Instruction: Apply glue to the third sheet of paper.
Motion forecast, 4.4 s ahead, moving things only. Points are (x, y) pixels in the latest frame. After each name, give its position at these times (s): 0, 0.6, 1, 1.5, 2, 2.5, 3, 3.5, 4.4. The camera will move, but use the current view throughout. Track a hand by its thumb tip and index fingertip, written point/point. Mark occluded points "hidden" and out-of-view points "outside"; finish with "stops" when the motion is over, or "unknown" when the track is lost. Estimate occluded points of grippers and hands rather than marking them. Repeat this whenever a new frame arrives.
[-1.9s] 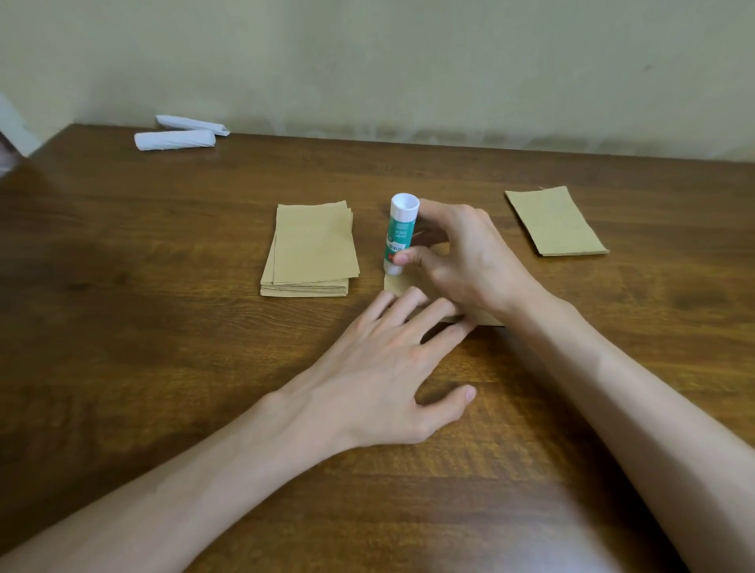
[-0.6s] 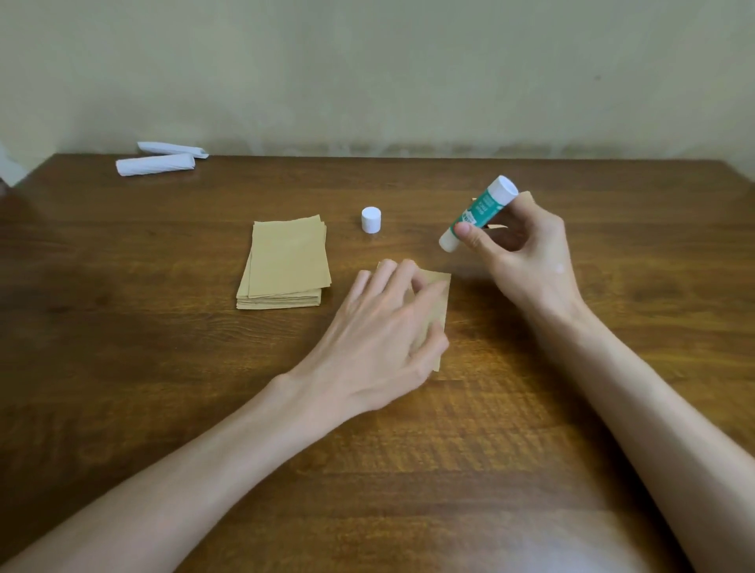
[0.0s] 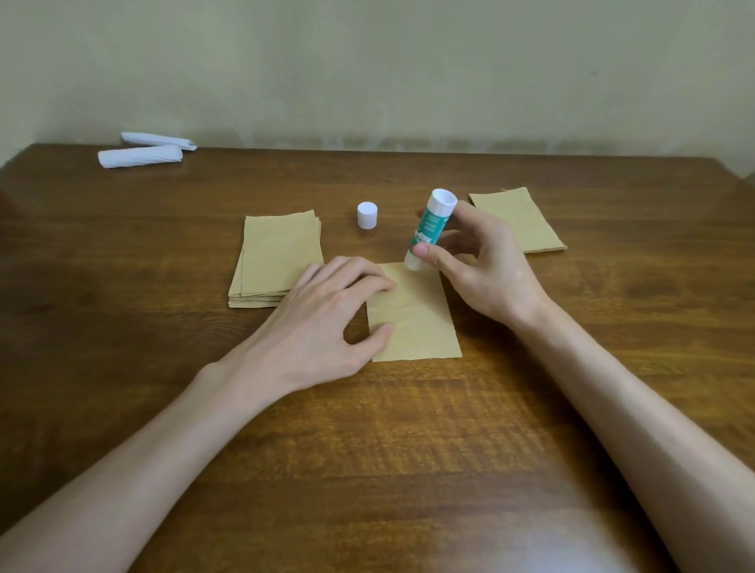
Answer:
green and white glue stick: (429, 229) (409, 234) (425, 233) (455, 225) (415, 236) (415, 238) (438, 236) (445, 233) (414, 243)
left hand: (392, 323)/(395, 284) (393, 326)/(380, 280) (393, 327)/(376, 278) (393, 326)/(382, 281) (392, 323)/(391, 293) stops
right hand: (418, 243)/(424, 217) (396, 251)/(404, 236) (421, 251)/(421, 230) (441, 241)/(443, 221) (401, 254)/(416, 220) (408, 257)/(411, 240) (429, 255)/(433, 232) (435, 248)/(438, 225) (407, 263)/(410, 250)

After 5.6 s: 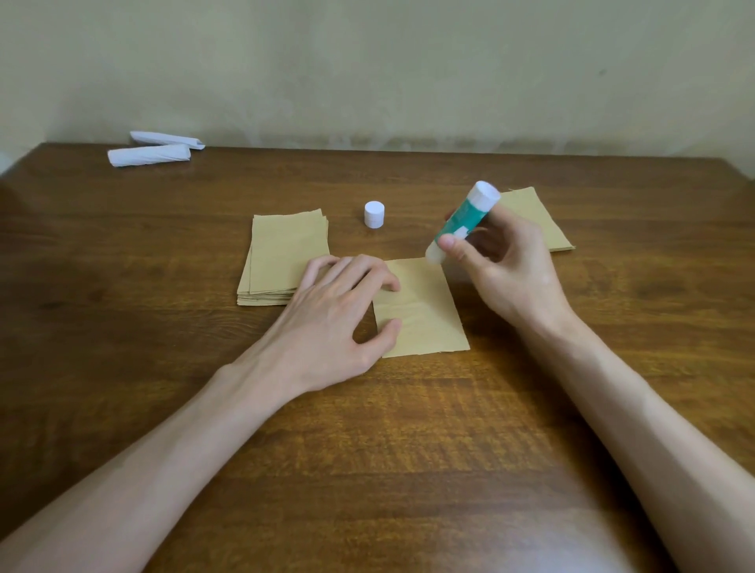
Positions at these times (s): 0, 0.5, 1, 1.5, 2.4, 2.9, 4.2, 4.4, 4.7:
green and white glue stick: (461, 222) (417, 244) (442, 242) (452, 226) (424, 250) (446, 246) (421, 251) (433, 250) (451, 246)
right hand: (442, 236)/(451, 215) (417, 266)/(415, 244) (432, 264)/(439, 238) (434, 244)/(447, 219) (412, 272)/(421, 251) (431, 268)/(443, 244) (406, 275)/(421, 246) (423, 275)/(428, 245) (441, 271)/(446, 238)

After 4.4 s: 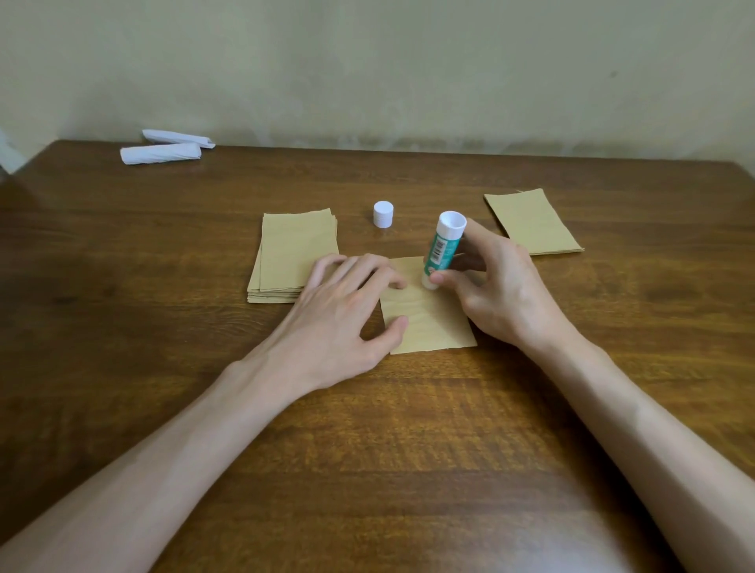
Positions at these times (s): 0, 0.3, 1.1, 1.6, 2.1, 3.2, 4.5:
green and white glue stick: (442, 250) (460, 246) (423, 252) (428, 251) (452, 250) (425, 249) (454, 241)
right hand: (432, 274)/(437, 245) (450, 271)/(456, 238) (402, 277)/(417, 246) (414, 274)/(431, 261) (444, 274)/(449, 256) (414, 275)/(423, 250) (440, 260)/(449, 236)

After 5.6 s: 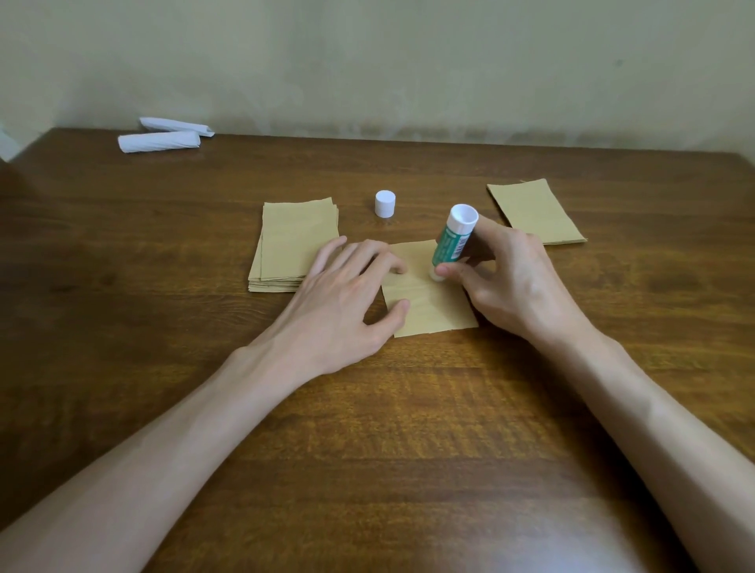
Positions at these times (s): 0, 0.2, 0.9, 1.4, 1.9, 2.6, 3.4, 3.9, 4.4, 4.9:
green and white glue stick: (451, 242) (461, 240) (480, 227) (428, 245) (435, 245) (457, 242) (470, 227) (430, 250) (443, 249) (462, 248)
right hand: (438, 267)/(448, 243) (446, 264)/(454, 237) (460, 249)/(470, 224) (417, 271)/(429, 239) (424, 266)/(433, 248) (443, 260)/(458, 242) (447, 243)/(458, 227) (414, 271)/(428, 242) (429, 268)/(441, 250) (448, 266)/(459, 243)

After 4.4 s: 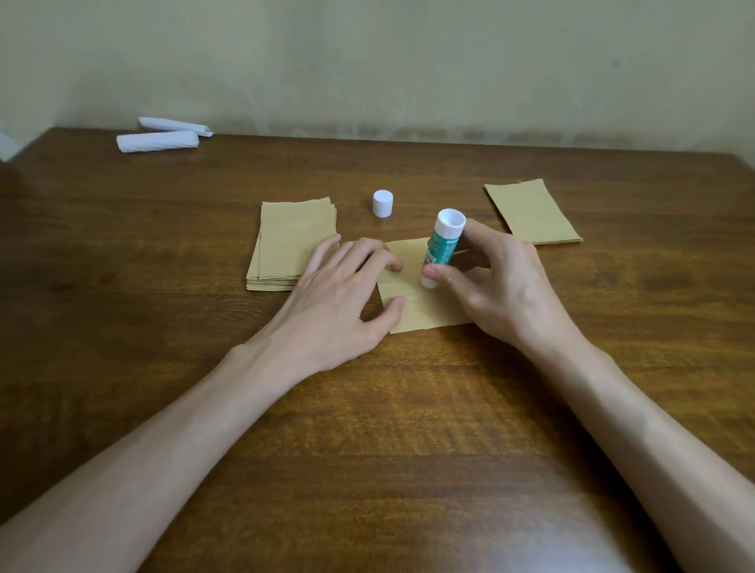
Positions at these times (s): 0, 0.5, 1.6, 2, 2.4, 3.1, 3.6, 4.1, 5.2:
green and white glue stick: (440, 248) (459, 247) (420, 253) (423, 253) (429, 239) (431, 255) (458, 251) (468, 249) (428, 255)
right hand: (426, 267)/(438, 249) (445, 265)/(456, 242) (401, 277)/(418, 250) (411, 273)/(413, 252) (414, 257)/(430, 239) (423, 276)/(429, 250) (451, 273)/(455, 241) (459, 271)/(466, 240) (426, 275)/(423, 249)

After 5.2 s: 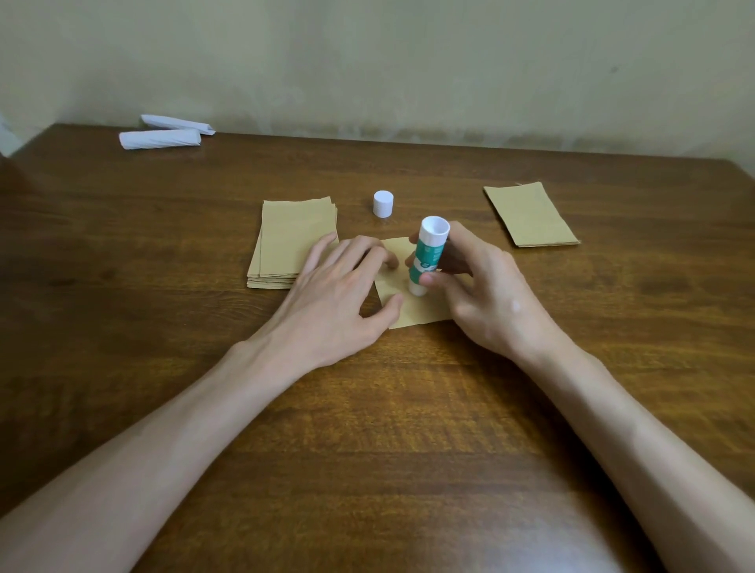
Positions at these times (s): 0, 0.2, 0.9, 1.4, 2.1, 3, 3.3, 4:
green and white glue stick: (427, 255) (433, 256) (463, 253) (449, 252) (450, 258) (437, 261) (436, 258) (463, 256)
right hand: (425, 275)/(422, 250) (422, 275)/(434, 250) (449, 272)/(464, 243) (433, 268)/(444, 249) (435, 277)/(446, 255) (428, 281)/(430, 252) (418, 278)/(431, 252) (447, 276)/(459, 251)

